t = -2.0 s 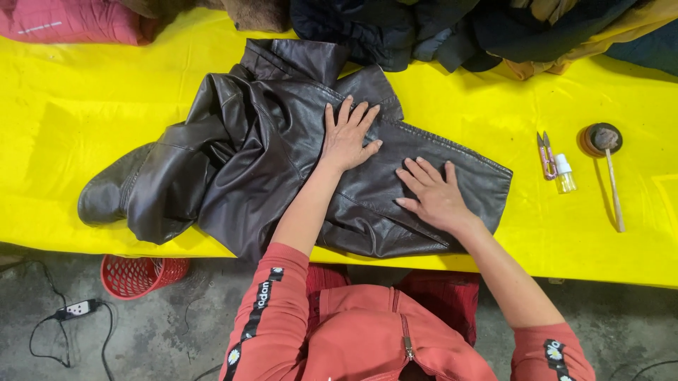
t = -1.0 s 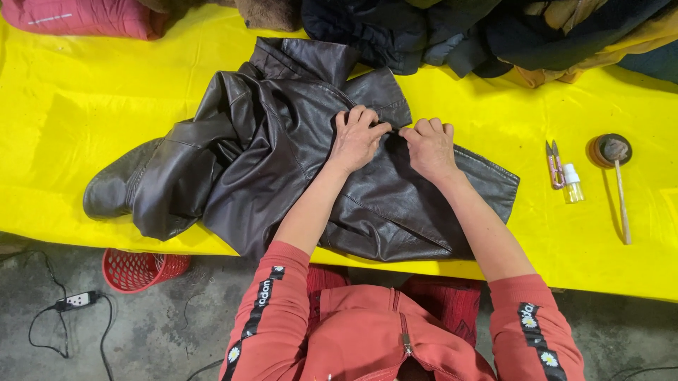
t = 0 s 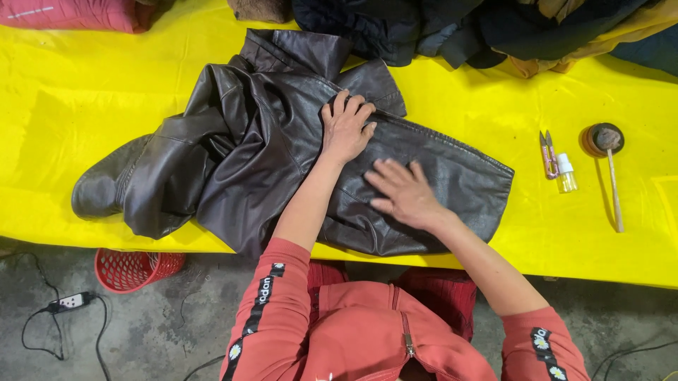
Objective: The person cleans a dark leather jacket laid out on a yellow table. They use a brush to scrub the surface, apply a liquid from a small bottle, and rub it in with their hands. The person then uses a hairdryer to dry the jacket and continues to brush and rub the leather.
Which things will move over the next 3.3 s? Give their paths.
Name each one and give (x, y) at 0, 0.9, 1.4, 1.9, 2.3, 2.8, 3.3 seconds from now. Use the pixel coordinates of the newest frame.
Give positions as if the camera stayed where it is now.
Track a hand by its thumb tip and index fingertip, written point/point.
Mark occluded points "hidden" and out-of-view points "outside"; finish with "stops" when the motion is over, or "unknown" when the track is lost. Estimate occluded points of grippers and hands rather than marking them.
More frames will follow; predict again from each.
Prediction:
left hand: (374, 125)/(372, 113) (382, 131)/(376, 105) (365, 140)/(363, 114) (307, 208)/(295, 164) (305, 223)/(295, 162) (307, 230)/(301, 168) (330, 170)/(321, 130)
right hand: (375, 199)/(374, 170) (406, 211)/(413, 177) (458, 232)/(457, 206) (455, 233)/(454, 210) (374, 232)/(369, 200) (455, 231)/(453, 211) (381, 188)/(387, 152)

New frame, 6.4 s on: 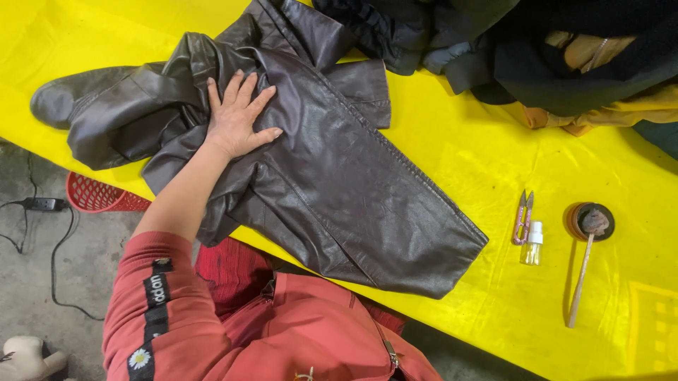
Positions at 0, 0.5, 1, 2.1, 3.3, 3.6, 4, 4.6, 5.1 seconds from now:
black and gold hair dryer: hidden hidden (620, 164) (537, 213) (440, 168) (483, 169) (532, 268) (501, 229) (445, 155)
left hand: (279, 134)/(273, 89) (280, 137)/(274, 94) (284, 135)/(279, 96) (347, 234)/(368, 193) (310, 155)/(303, 102) (338, 195)/(340, 147) (389, 255)/(411, 226) (346, 153)/(335, 104) (324, 123)/(304, 69)

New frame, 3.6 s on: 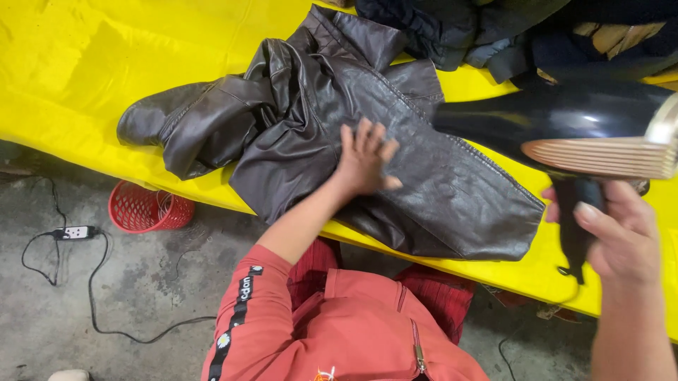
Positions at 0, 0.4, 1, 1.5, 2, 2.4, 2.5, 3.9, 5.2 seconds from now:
black and gold hair dryer: (572, 138) (616, 224) (593, 190) (545, 127) (512, 114) (570, 173) (589, 195) (496, 146) hidden
left hand: (399, 186)/(395, 141) (459, 236)/(477, 207) (414, 143)/(398, 100) (382, 119)/(360, 70) (383, 147)/(379, 104) (465, 241)/(485, 223) (458, 211)/(478, 187) (385, 147)/(368, 112) (408, 174)/(411, 138)
right hand: (580, 212)/(573, 173) (631, 284)/(634, 242) (604, 258)/(597, 215) (545, 197)/(544, 150) (520, 186)/(513, 150) (573, 242)/(564, 215) (595, 266)/(586, 229) (502, 216)/(499, 174) unknown

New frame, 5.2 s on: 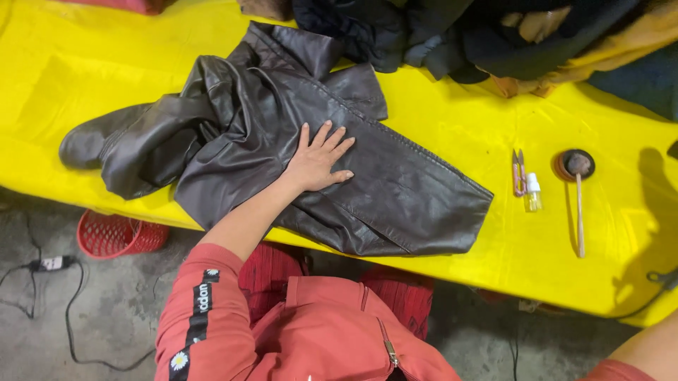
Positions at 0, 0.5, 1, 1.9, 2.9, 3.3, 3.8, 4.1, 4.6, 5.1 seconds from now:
dark brown leather jacket: (278, 151) (278, 151) (296, 161) (301, 164) (249, 150) (205, 133) (314, 161) (316, 166) (311, 165) (319, 160)
left hand: (352, 175)/(352, 140) (353, 177)/(353, 141) (276, 86)/(255, 57) (244, 186)/(239, 168) (108, 70)/(92, 37) outside (423, 138)/(443, 102) (358, 172)/(363, 138) (354, 156)/(352, 133) (351, 184)/(347, 146)

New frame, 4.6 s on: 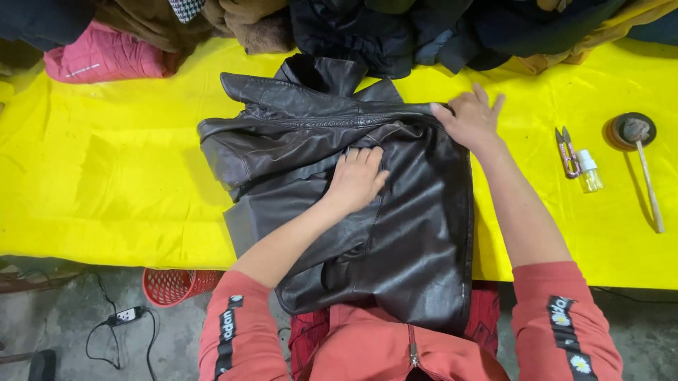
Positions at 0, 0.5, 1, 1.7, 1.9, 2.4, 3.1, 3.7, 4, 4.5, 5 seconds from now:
wooden-handled brush: (646, 173) (646, 173) (646, 173) (646, 173) (646, 173) (646, 173) (648, 157) (510, 174) (529, 192) (529, 206) (515, 198)
left hand: (386, 173)/(379, 149) (388, 201)/(376, 162) (392, 195)/(387, 141) (382, 205)/(377, 142) (376, 203)/(369, 145) (375, 206)/(367, 145) (413, 201)/(411, 153) (440, 198)/(450, 145) (438, 201)/(451, 144) stops
right hand: (429, 104)/(447, 105) (441, 89)/(457, 91) (407, 171)/(419, 129) (416, 167)/(410, 137) (400, 149)/(405, 113) (489, 190)/(485, 174) (644, 149)/(640, 121) (471, 157)/(460, 147) (481, 188)/(466, 181) (482, 198)/(465, 190) (471, 186)/(456, 176)

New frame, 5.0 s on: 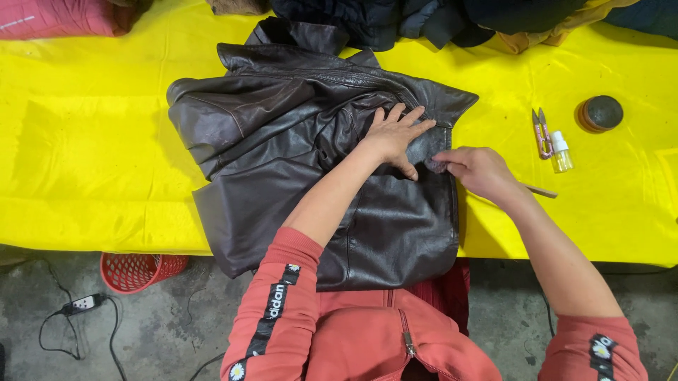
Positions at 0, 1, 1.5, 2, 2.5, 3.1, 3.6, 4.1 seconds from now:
wooden-handled brush: (490, 179) (473, 139) (486, 130) (518, 137) (503, 155) (460, 154) (455, 156) (441, 168)
left hand: (414, 181)/(433, 122) (392, 134)/(426, 89) (393, 128)/(426, 86) (393, 128)/(426, 91) (401, 129)/(430, 116) (395, 124)/(423, 102) (395, 120)/(424, 103) (381, 122)/(402, 109)
right hand: (449, 166)/(434, 156) (436, 123)/(428, 112) (443, 124)/(433, 125) (472, 134)/(456, 135) (469, 132)/(456, 119) (431, 137)/(424, 124) (420, 149)/(418, 142) (413, 149)/(405, 137)

